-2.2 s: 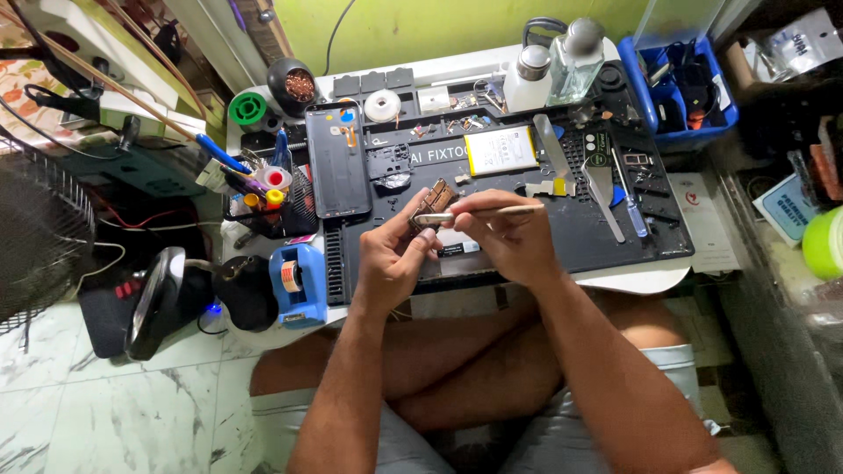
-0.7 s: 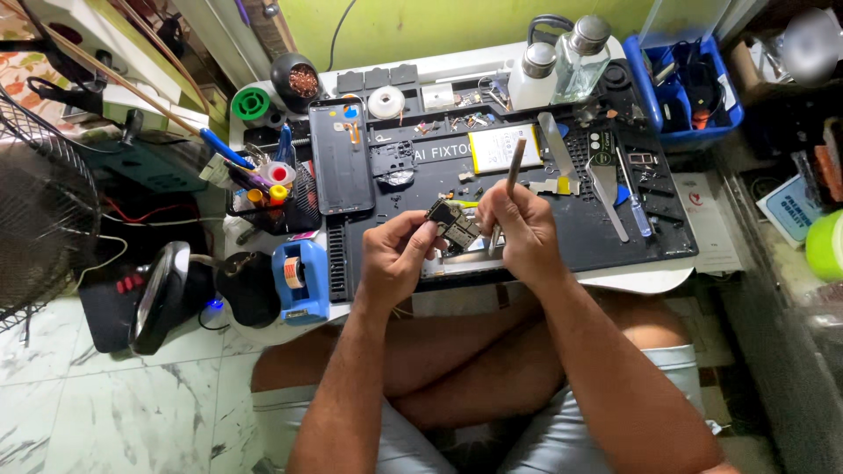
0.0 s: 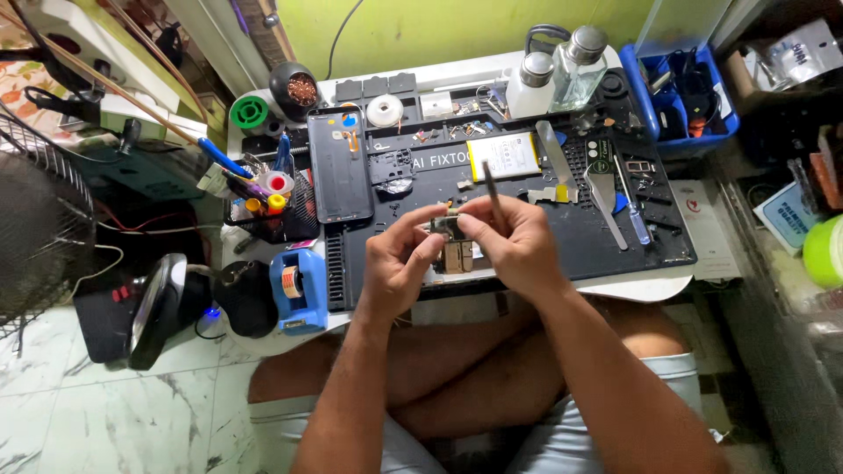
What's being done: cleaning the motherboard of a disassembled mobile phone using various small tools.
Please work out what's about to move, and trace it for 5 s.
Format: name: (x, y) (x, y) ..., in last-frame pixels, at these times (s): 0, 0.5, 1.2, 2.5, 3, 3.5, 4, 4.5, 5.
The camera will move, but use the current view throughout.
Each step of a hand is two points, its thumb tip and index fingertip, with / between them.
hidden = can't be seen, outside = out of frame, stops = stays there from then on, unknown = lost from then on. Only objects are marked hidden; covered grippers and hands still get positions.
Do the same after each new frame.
phone motherboard: (452, 245) (436, 230) (435, 244) (437, 246) (437, 246) (439, 246) (433, 230) (437, 234) (446, 238)
small wooden-handled brush: (497, 211) (514, 208) (515, 218) (545, 200) (562, 205) (551, 211) (504, 217) (512, 212) (520, 210)
left hand: (439, 240)/(445, 212) (451, 264)/(429, 204) (451, 271)/(434, 220) (451, 270)/(434, 228) (452, 269)/(435, 228) (450, 270)/(434, 231) (451, 247)/(431, 217) (451, 252)/(433, 222) (461, 258)/(445, 224)
right hand: (463, 215)/(458, 210) (463, 228)/(460, 203) (464, 265)/(459, 228) (537, 180)/(488, 205) (537, 197)/(505, 214) (498, 217)/(497, 218) (457, 224)/(459, 223) (463, 214)/(463, 214) (467, 210)/(472, 209)

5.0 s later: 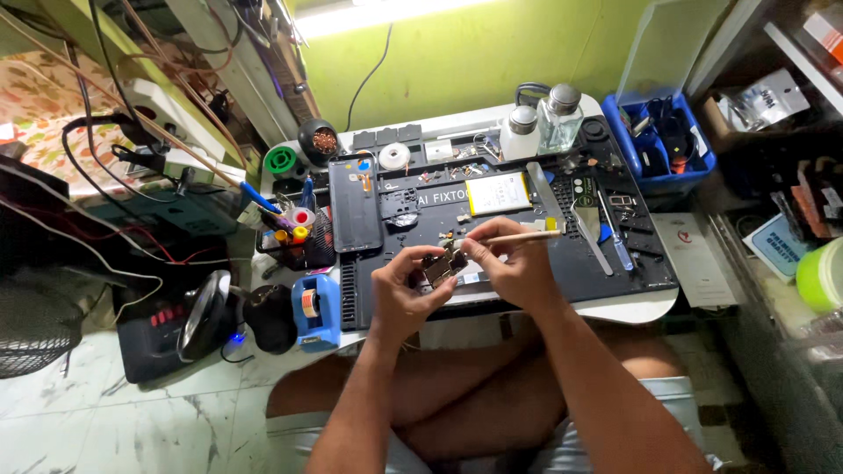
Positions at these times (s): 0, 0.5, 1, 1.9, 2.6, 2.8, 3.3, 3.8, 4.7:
small wooden-handled brush: (507, 238) (501, 249) (502, 252) (501, 249) (501, 255) (499, 254) (501, 254) (500, 251) (501, 247)
right hand: (461, 239)/(465, 238) (460, 249)/(464, 249) (461, 248)/(463, 249) (459, 244)/(457, 244) (453, 258)/(455, 258) (454, 251)/(456, 251) (455, 255)/(458, 255) (454, 256)/(454, 254) (458, 247)/(456, 246)

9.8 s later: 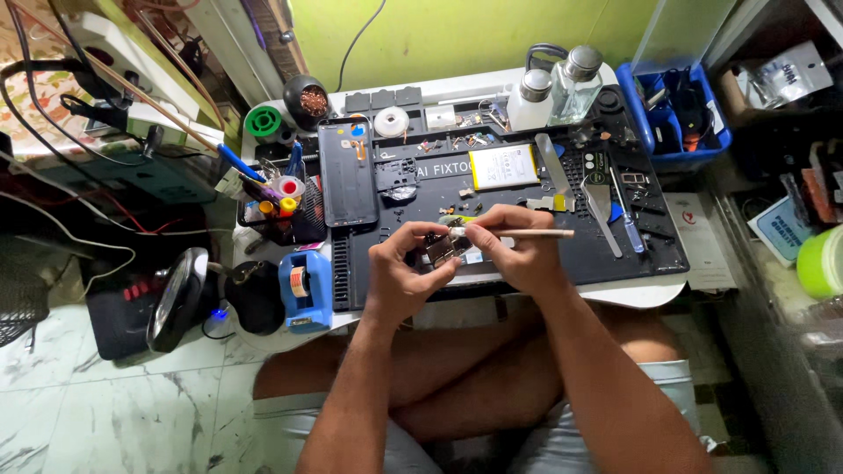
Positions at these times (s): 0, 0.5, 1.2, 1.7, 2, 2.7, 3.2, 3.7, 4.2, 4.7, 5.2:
small wooden-handled brush: (512, 233) (502, 245) (507, 241) (505, 249) (496, 255) (492, 259) (502, 250) (505, 252) (495, 264) (493, 262) (507, 248)
right hand: (469, 223)/(467, 228) (453, 238)/(451, 241) (466, 236)/(464, 240) (462, 256)/(463, 253) (458, 260)/(455, 259) (452, 264)/(449, 264) (468, 255)/(464, 251) (470, 256)/(466, 258) (463, 271)/(458, 278) (461, 270)/(457, 276) (478, 253)/(472, 257)

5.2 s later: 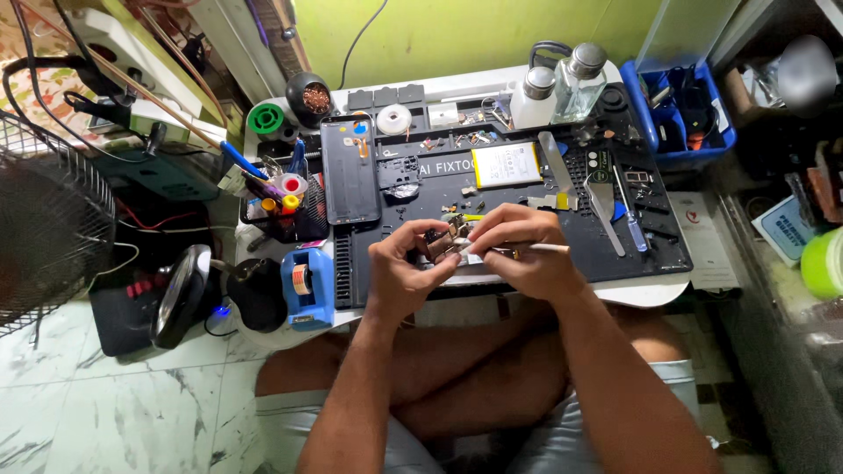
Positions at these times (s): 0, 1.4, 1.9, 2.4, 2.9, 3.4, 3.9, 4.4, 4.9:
small wooden-handled brush: (511, 246) (506, 225) (504, 229) (507, 225) (516, 220) (513, 223) stops
right hand: (482, 251)/(476, 255) (468, 231)/(469, 223) (466, 236)/(467, 227) (467, 228)/(466, 217) (474, 223)/(477, 215) (477, 231)/(482, 213) (472, 225)/(475, 213) (470, 225)/(472, 218) (473, 229)/(473, 221)

